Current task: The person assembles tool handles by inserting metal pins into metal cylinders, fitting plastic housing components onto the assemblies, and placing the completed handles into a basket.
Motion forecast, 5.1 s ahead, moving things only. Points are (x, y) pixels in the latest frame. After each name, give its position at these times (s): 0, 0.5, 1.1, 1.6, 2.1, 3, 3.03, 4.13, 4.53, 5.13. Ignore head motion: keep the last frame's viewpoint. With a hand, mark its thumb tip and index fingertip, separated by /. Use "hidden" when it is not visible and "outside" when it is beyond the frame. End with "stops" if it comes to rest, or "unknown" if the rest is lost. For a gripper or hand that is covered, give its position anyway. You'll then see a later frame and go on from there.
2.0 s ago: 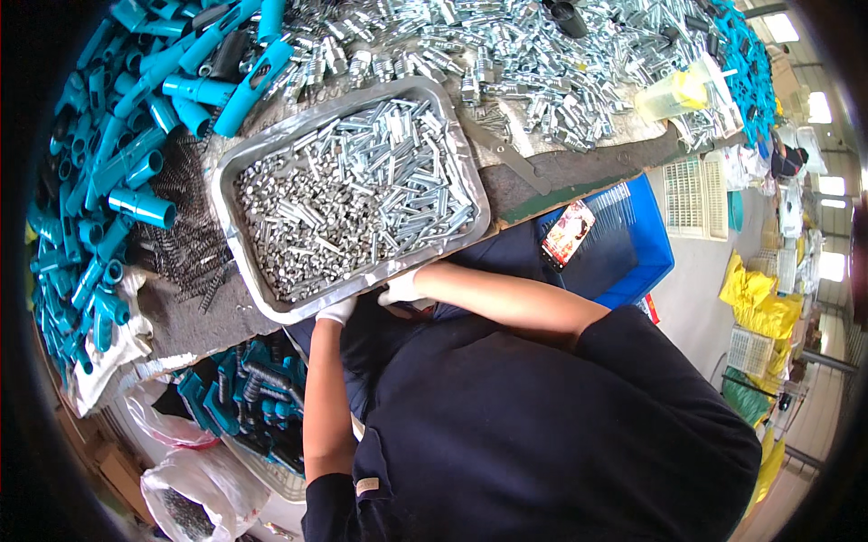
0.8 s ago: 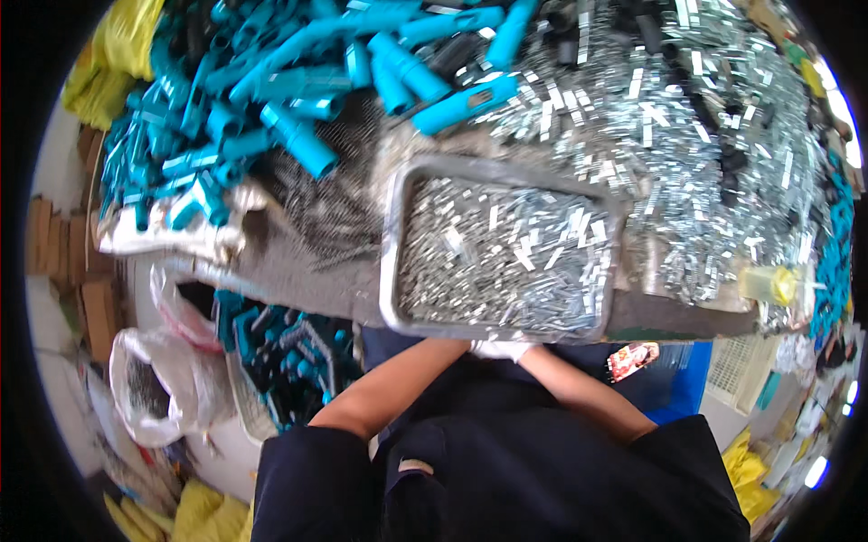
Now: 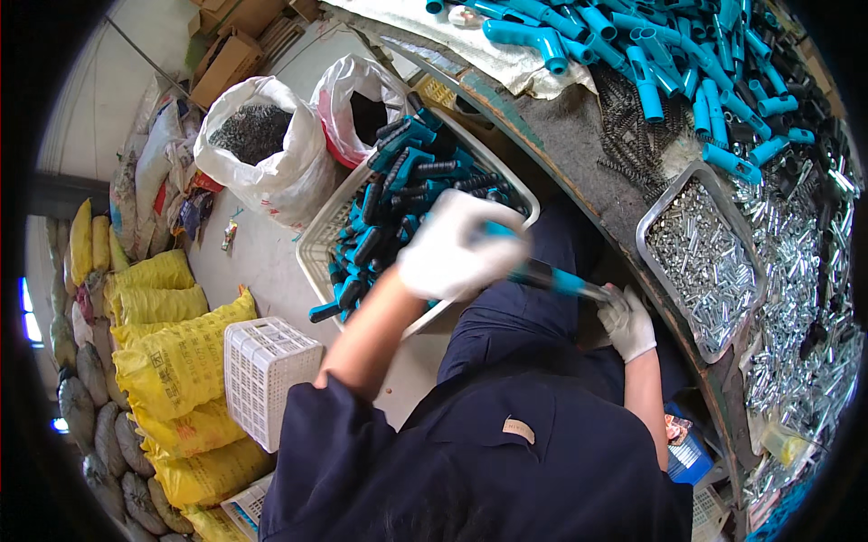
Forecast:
silver metal cylinder: hidden hidden hidden hidden hidden (727, 120) (705, 121) (694, 285) (681, 317) (682, 304)
left hand: (511, 261)/(509, 255) (353, 217)/(331, 212) (559, 147)/(529, 94) (638, 164)/(630, 127) (638, 168)/(637, 138) (715, 121)/(707, 135) (693, 122)/(684, 133) (685, 287)/(702, 269) (676, 342)/(703, 305) (678, 328)/(683, 294)
right hand: (628, 288)/(612, 287) (621, 344)/(602, 344) (793, 186)/(799, 173) (795, 164)/(800, 158) (830, 185)/(834, 177) (812, 228)/(824, 218) (823, 234)/(834, 229) (722, 336)/(740, 318) (685, 337)/(683, 319) (693, 306)/(687, 295)

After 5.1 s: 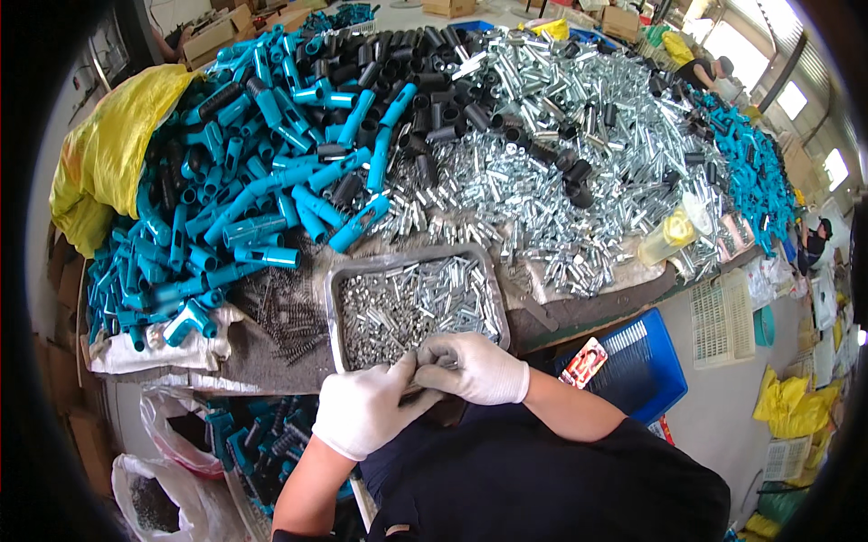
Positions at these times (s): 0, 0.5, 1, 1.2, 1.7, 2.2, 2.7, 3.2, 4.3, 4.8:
silver metal cylinder: (411, 383) (381, 356) (390, 371) (413, 374) (411, 337) (381, 351) (371, 340) (420, 334) (423, 370) (433, 373)
threaded metal fitting: hidden hidden (431, 344) (445, 356) (423, 317) (380, 324) (367, 309) (425, 309) (452, 350) (462, 353)
thin metal plunger rod: hidden hidden hidden hidden hidden hidden hidden (646, 345) (510, 316) (490, 327)
left hand: (427, 397)/(401, 380) (389, 366)/(374, 358) (394, 378)/(388, 374) (441, 390)/(406, 352) (419, 349)/(416, 354) (370, 330)/(385, 331) (362, 329)/(379, 332) (437, 346)/(435, 345) (426, 376)/(419, 373) (440, 373)/(436, 375)
right hand: (418, 375)/(413, 367) (419, 242)/(436, 233) (452, 331)/(436, 317) (444, 370)/(429, 357) (521, 432)/(493, 408) (632, 355)/(632, 354) (636, 336)/(641, 336) (653, 337)/(643, 337) (555, 283)/(544, 286) (511, 300)/(502, 304)

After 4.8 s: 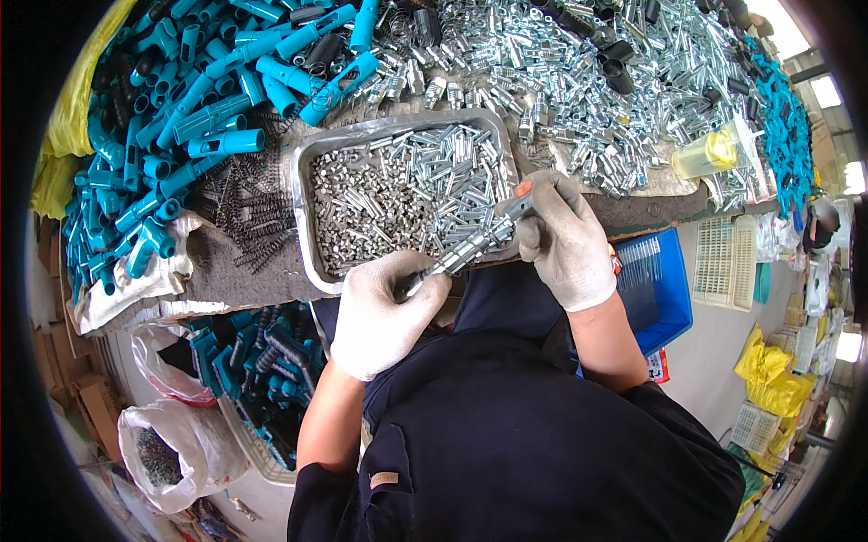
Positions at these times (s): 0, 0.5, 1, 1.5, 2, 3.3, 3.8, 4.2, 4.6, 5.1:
silver metal cylinder: (429, 275) (419, 266) (427, 254) (442, 251) (411, 207) (434, 264) (399, 291) (392, 304) hidden hidden
threaded metal fitting: (468, 249) (449, 240) (455, 227) (468, 227) (431, 186) hidden hidden hidden hidden hidden
thin metal plunger rod: (507, 218) (492, 210) (483, 206) (486, 210) hidden hidden hidden hidden hidden hidden
slotted teal plastic housing: (339, 88) (339, 88) (339, 88) (339, 88) (339, 88) (501, 217) (458, 246) (450, 243) (431, 254) (392, 236)
left hand: (438, 277)/(432, 277) (418, 275)/(406, 269) (408, 271)/(414, 286) (445, 263)/(439, 279) (405, 224)/(403, 237) (418, 275)/(415, 283) (392, 251)/(411, 253) (383, 255)/(409, 267) (378, 251)/(401, 258) (397, 261)/(396, 251)
right hand: (539, 185)/(525, 190) (515, 189)/(501, 195) (478, 208)/(464, 209) (503, 187)/(471, 202) (491, 124)/(477, 115) (541, 189)/(522, 173) (491, 212)/(473, 217) (482, 200)/(463, 206) (458, 216)/(445, 222) (469, 173)/(455, 162)

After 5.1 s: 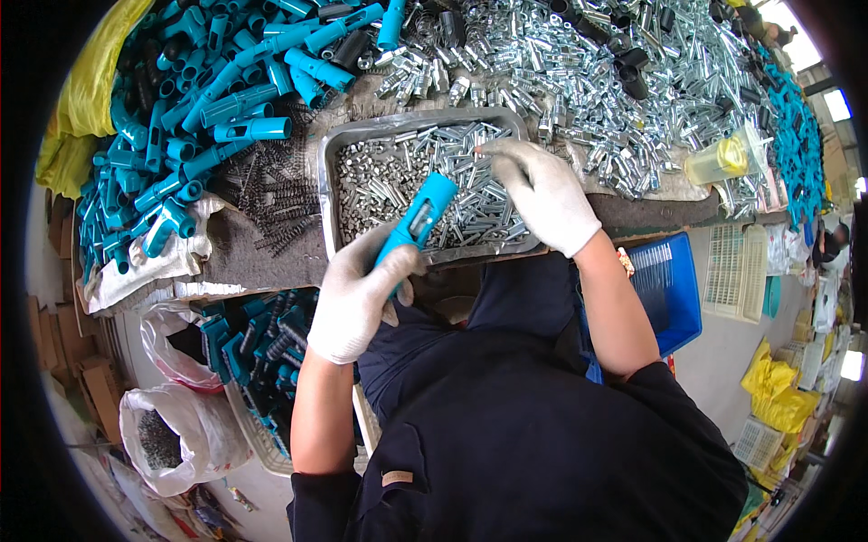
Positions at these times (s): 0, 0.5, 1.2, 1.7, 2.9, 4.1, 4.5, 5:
silver metal cylinder: hidden hidden hidden hidden (501, 291) (513, 290) (512, 292) (523, 299)
slotted teal plastic housing: (414, 226) (407, 207) (413, 212) (445, 187) (480, 200) stops
small metal pin: hidden (467, 184) (429, 198) hidden hidden hidden hidden hidden
small metal cap nut: hidden hidden hidden hidden (388, 189) hidden (388, 189) (429, 180)
left hand: (419, 248)/(417, 241) (411, 229)/(404, 218) (410, 236)/(391, 207) (432, 226)/(421, 208) (406, 178)/(398, 173) (415, 203)/(410, 199) (409, 185)/(402, 180) (442, 212)/(438, 216)
right hand: (490, 168)/(477, 158) (473, 189)/(468, 181) (431, 228)/(435, 220) (450, 194)/(421, 187) (490, 192)/(456, 204) (485, 199)/(458, 190) (495, 187)/(461, 202) (509, 181)/(448, 192)

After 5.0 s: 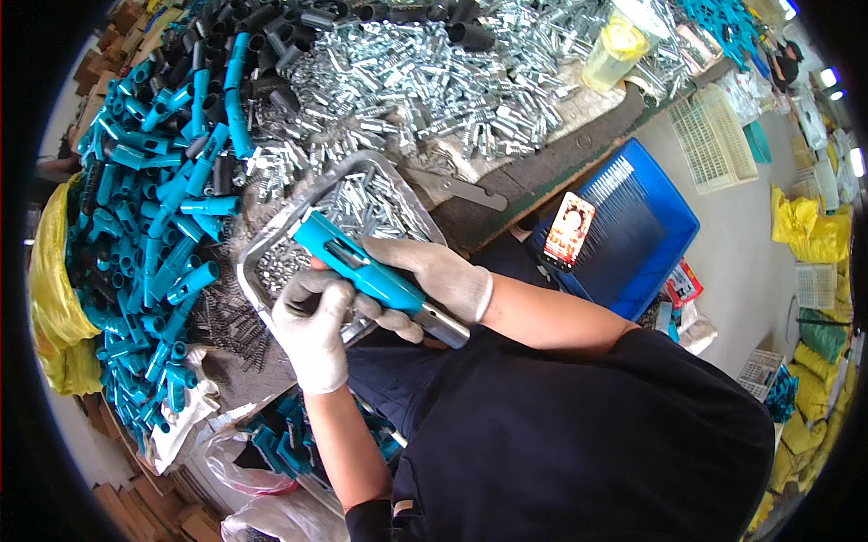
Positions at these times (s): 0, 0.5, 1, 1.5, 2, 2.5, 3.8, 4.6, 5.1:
silver metal cylinder: (443, 325) (448, 329) (478, 270) (502, 221) (500, 226) (478, 294) hidden (508, 248) (506, 250)
slotted teal plastic housing: (358, 263) (373, 255) (447, 140) (490, 145) (484, 153) (424, 222) (403, 251) (466, 186) (469, 187)
black plastic sleeve: (469, 37) (469, 37) (469, 37) (476, 37) (423, 95) (344, 225) (387, 231) (454, 165) (459, 166)
bunch of black coil springs: (231, 314) (231, 314) (231, 314) (231, 314) (231, 314) (231, 314) (236, 326) (218, 271) (218, 280)
slotted teal plastic housing: (191, 282) (191, 282) (191, 282) (191, 282) (191, 282) (191, 282) (191, 282) (191, 296) (191, 306)
left hand: (342, 285)/(341, 289) (346, 264)/(350, 255) (474, 204)/(452, 224) (469, 54)/(484, 25) (404, 98)/(408, 101) (296, 228)/(357, 245) (261, 353)/(234, 305) (210, 243)/(203, 231) (216, 244)/(192, 223)
right hand: (369, 234)/(333, 269) (393, 225)/(331, 261) (472, 137)/(438, 143) (506, 140)/(476, 145) (491, 147)/(473, 152) (430, 218)/(405, 242) (386, 237)/(397, 254) (460, 157)/(437, 169) (463, 162)/(442, 176)

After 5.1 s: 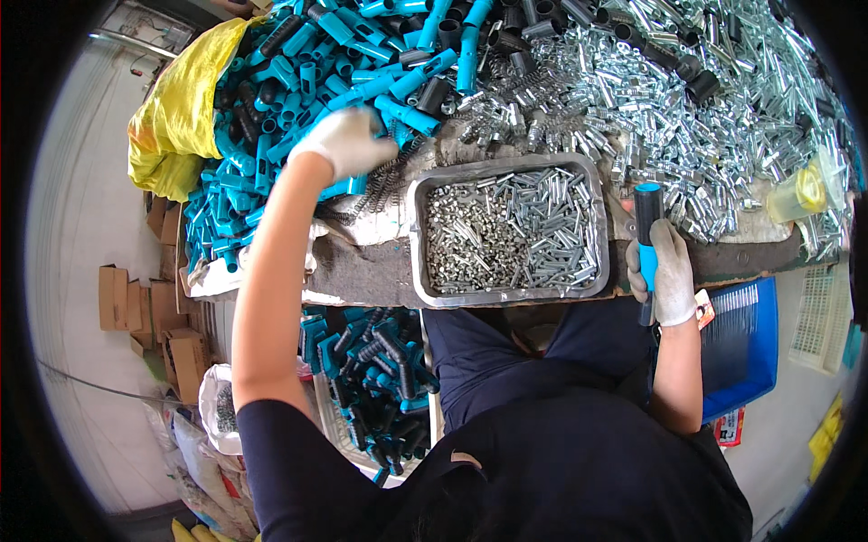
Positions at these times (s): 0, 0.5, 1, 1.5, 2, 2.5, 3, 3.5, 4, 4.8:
slotted teal plastic housing: (648, 238) (631, 233) (635, 235) (642, 239) (645, 237) stops
black plastic sleeve: (648, 215) (631, 208) (634, 208) (642, 215) (646, 214) stops
bunch of black coil springs: (380, 180) (388, 169) (395, 160) (388, 171) (511, 81) (502, 114) stops
slotted teal plastic housing: (339, 187) hidden hidden hidden (373, 155) (373, 155) (373, 155) (373, 155) (373, 155) (390, 140)
left hand: (399, 150)/(379, 118) (377, 195)/(379, 136) (394, 185)/(376, 136) (380, 182)/(378, 153) (459, 73)/(452, 25) (325, 212)/(339, 185) (303, 171)/(312, 142) (327, 220)/(336, 182) (331, 186)/(342, 182) (324, 190)/(333, 186)
right hand: (657, 216)/(630, 215) (633, 219)/(615, 222) (635, 221)/(615, 222) (643, 225)/(625, 227) (648, 218)/(626, 206) stops

